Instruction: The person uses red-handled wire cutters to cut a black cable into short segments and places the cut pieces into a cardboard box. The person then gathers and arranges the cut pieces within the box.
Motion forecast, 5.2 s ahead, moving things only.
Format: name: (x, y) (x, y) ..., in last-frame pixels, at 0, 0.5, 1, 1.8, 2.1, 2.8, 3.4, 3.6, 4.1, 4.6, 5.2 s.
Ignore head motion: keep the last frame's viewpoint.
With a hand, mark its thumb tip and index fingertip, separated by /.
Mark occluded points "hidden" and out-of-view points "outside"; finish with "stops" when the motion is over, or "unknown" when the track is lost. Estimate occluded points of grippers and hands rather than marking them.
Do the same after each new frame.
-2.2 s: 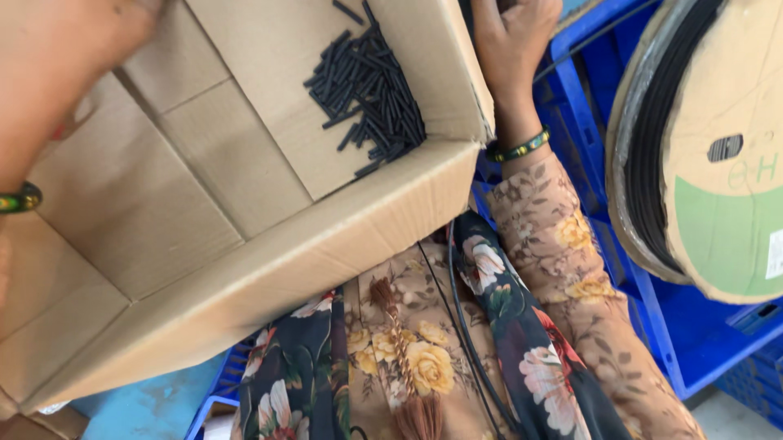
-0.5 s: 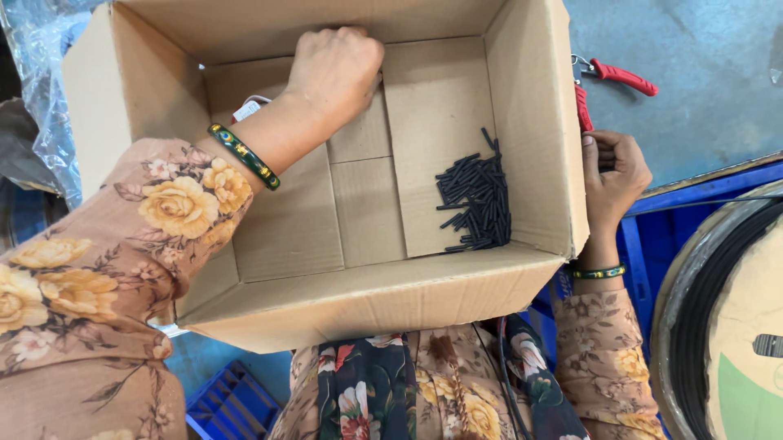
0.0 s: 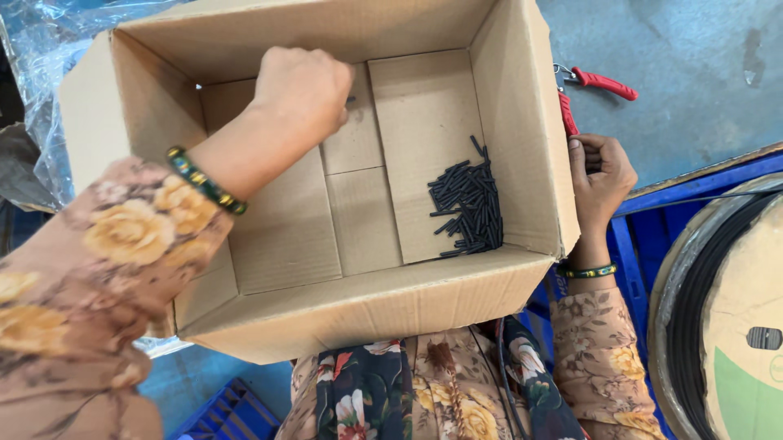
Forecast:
short black cable piece: (350, 99) (460, 131) hidden hidden hidden hidden hidden hidden hidden hidden hidden
bunch of short black cable pieces: (469, 205) (469, 205) (483, 221) (476, 210) stops
left hand: (344, 112)/(335, 99) (433, 150)/(439, 117) (448, 203)/(487, 178) (449, 186)/(465, 165) (449, 186)/(457, 158) (461, 169)/(464, 161) (435, 79)/(432, 62) (442, 83)/(436, 63) (473, 134)/(483, 128) (472, 144)/(479, 137) (444, 177)/(447, 161)
right hand: (576, 138)/(579, 141) (598, 133)/(599, 134) (587, 132)/(588, 136) (585, 138)/(587, 140) (592, 134)/(592, 136) stops

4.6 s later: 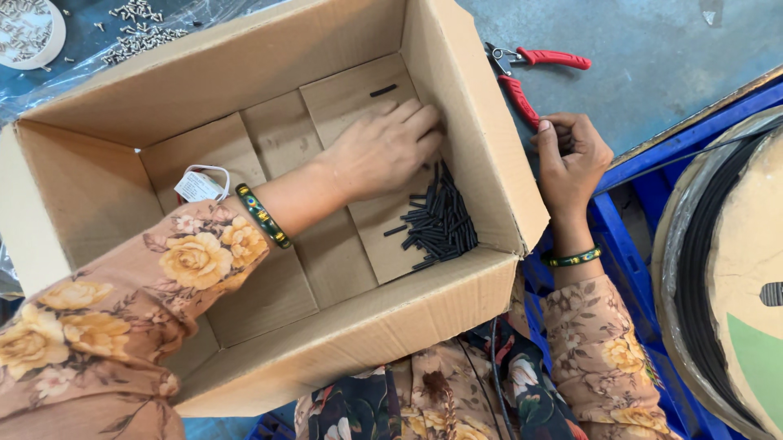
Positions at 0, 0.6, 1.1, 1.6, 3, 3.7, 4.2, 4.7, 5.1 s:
left hand: (419, 156)/(426, 147) (397, 194)/(398, 177) (416, 197)/(420, 184) (413, 191)/(420, 172) (380, 103)/(392, 84) (398, 166)/(388, 143) (368, 121)/(362, 116) (359, 117)/(362, 114) (366, 115)/(374, 110)

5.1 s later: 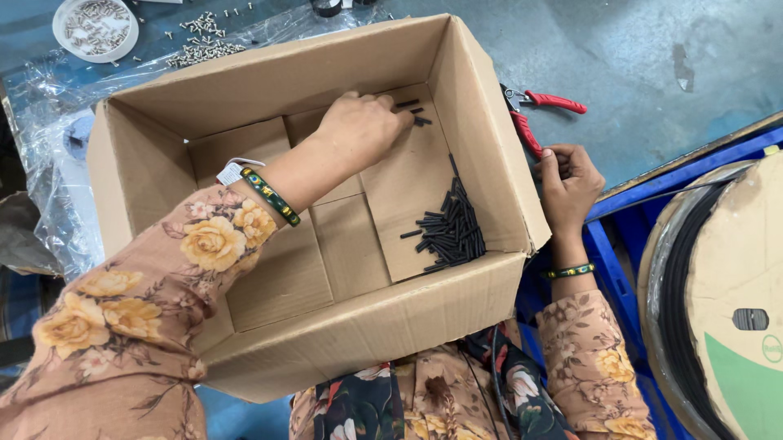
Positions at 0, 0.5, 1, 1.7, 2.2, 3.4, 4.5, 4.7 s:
left hand: (390, 132)/(396, 129) (408, 128)/(419, 111) (425, 168)/(437, 157) (429, 173)/(442, 160) (414, 174)/(428, 166) (428, 214)/(425, 202) (438, 196)/(439, 175) (434, 217)/(444, 190)

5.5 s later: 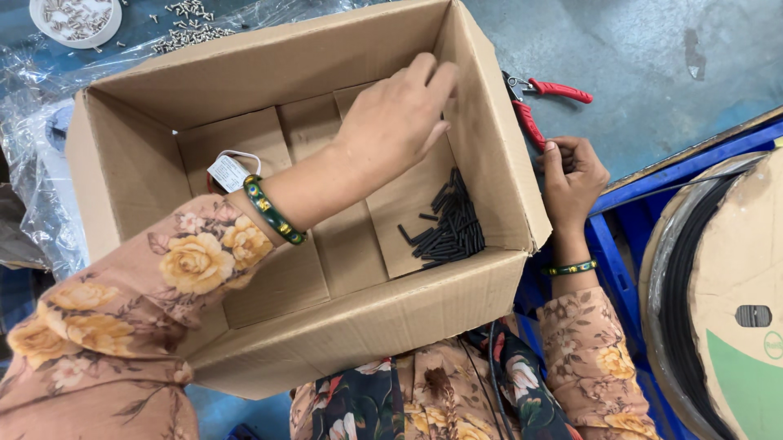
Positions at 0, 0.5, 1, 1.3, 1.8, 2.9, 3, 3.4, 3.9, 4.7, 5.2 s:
left hand: (437, 136)/(443, 100) (427, 194)/(431, 185) (440, 137)/(432, 113) (442, 180)/(446, 172) (420, 142)/(425, 128) (440, 184)/(443, 180) (440, 183)/(444, 180) (424, 139)/(430, 129) (418, 193)/(414, 189) (428, 139)/(436, 129) (408, 225)/(409, 216)

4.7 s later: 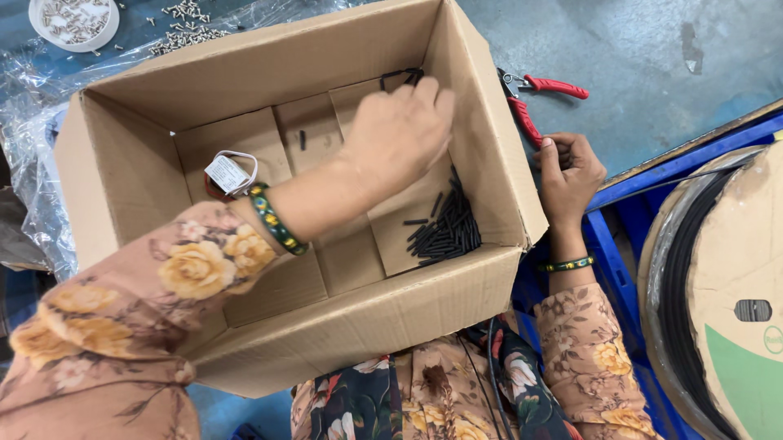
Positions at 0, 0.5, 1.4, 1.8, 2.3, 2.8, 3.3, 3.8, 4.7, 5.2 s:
left hand: (423, 136)/(430, 125) (404, 222)/(405, 213) (434, 195)/(436, 182) (438, 176)/(439, 159) (407, 224)/(410, 219) (415, 220)/(418, 217) (440, 162)/(442, 128) (420, 189)/(442, 180) (425, 193)/(437, 183) (426, 193)/(437, 186)

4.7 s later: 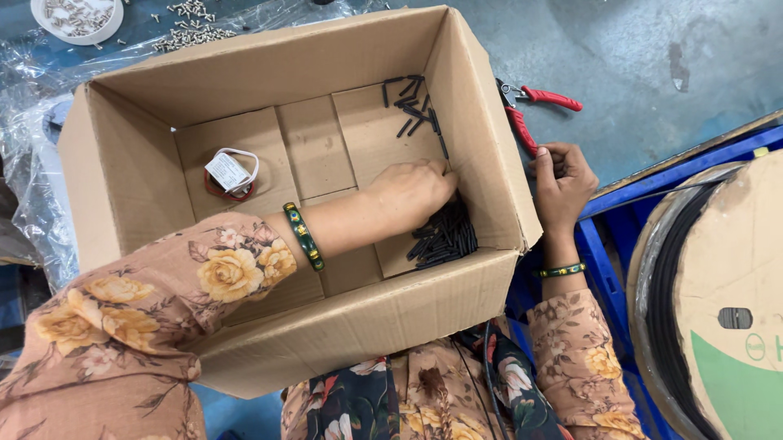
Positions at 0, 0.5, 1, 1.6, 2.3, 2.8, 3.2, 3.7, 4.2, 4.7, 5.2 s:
left hand: (427, 198)/(439, 188) (428, 198)/(438, 192) (426, 199)/(438, 190) (413, 142)/(418, 134) (303, 118)/(309, 111) (402, 155)/(408, 146) (415, 199)/(415, 188) (403, 186)/(409, 179) (430, 203)/(434, 199) (424, 188)/(433, 176) (431, 173)/(431, 157)

